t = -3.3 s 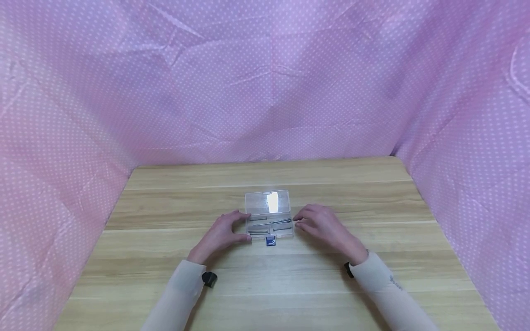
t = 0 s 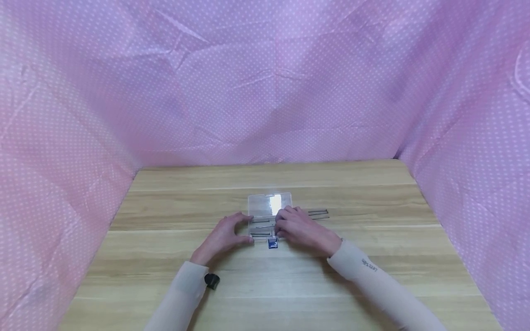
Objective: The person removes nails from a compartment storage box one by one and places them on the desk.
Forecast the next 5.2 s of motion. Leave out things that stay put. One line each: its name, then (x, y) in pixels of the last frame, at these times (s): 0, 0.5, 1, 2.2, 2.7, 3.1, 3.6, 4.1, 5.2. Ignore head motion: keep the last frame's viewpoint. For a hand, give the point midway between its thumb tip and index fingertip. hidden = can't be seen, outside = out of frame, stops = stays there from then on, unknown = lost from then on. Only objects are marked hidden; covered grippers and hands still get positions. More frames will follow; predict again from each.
long silver nail: hidden (280, 227) (283, 226) (300, 217) (307, 212) (311, 207) (313, 204) stops
right hand: (275, 236) (274, 235) (277, 232) (294, 223) (301, 216) (305, 211) (308, 207) stops

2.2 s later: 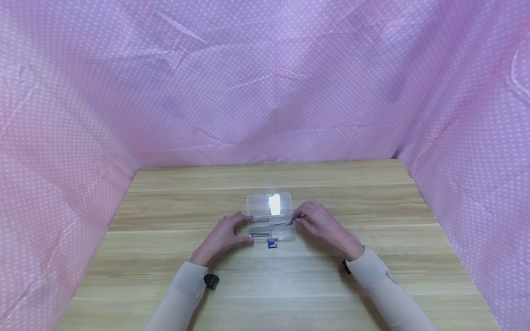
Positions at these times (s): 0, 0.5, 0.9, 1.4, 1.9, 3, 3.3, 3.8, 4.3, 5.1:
long silver nail: (300, 217) (306, 211) (310, 206) (312, 204) (314, 202) (315, 203) stops
right hand: (293, 223) (300, 216) (304, 211) (307, 207) (309, 205) (309, 208) (309, 208) (309, 209) (309, 208) (305, 204)

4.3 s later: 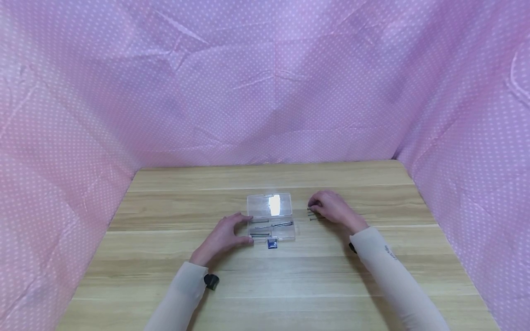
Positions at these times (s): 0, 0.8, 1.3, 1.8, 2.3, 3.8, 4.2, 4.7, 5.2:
right hand: (309, 209) (305, 204) (297, 217) (291, 225) stops

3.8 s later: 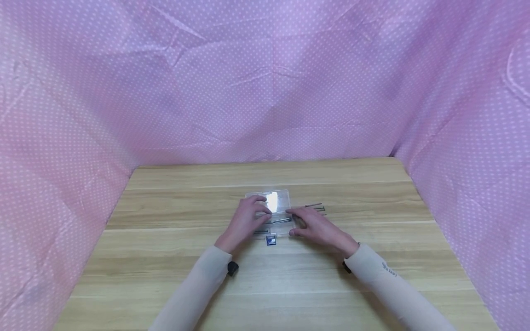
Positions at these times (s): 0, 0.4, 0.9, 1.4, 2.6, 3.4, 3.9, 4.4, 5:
long silver nail: hidden hidden hidden (282, 219) (278, 215) (265, 211) (253, 209) (243, 211) (234, 215)
left hand: (269, 218) (278, 218) (282, 221) (283, 222) (280, 218) (266, 213) (251, 213) (240, 215) (232, 219)

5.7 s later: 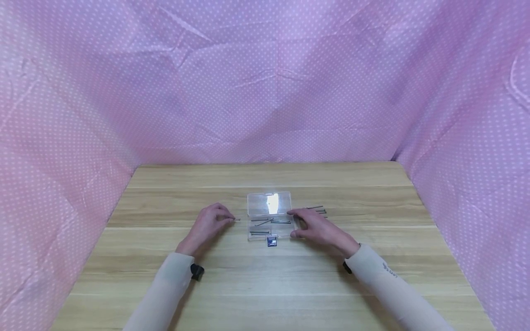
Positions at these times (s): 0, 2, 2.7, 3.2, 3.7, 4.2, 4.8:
left hand: (230, 223) (239, 218) (267, 218) (276, 220) (279, 222) stops

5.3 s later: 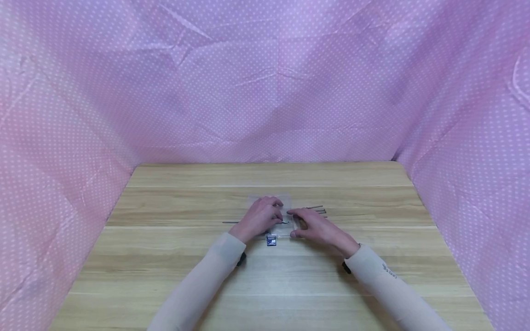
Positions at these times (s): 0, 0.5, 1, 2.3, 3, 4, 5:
long silver nail: (281, 222) (280, 221) (278, 219) (266, 212) (251, 210) (236, 214) (231, 218)
left hand: (280, 223) (279, 223) (278, 222) (263, 215) (247, 214) (231, 217) (226, 221)

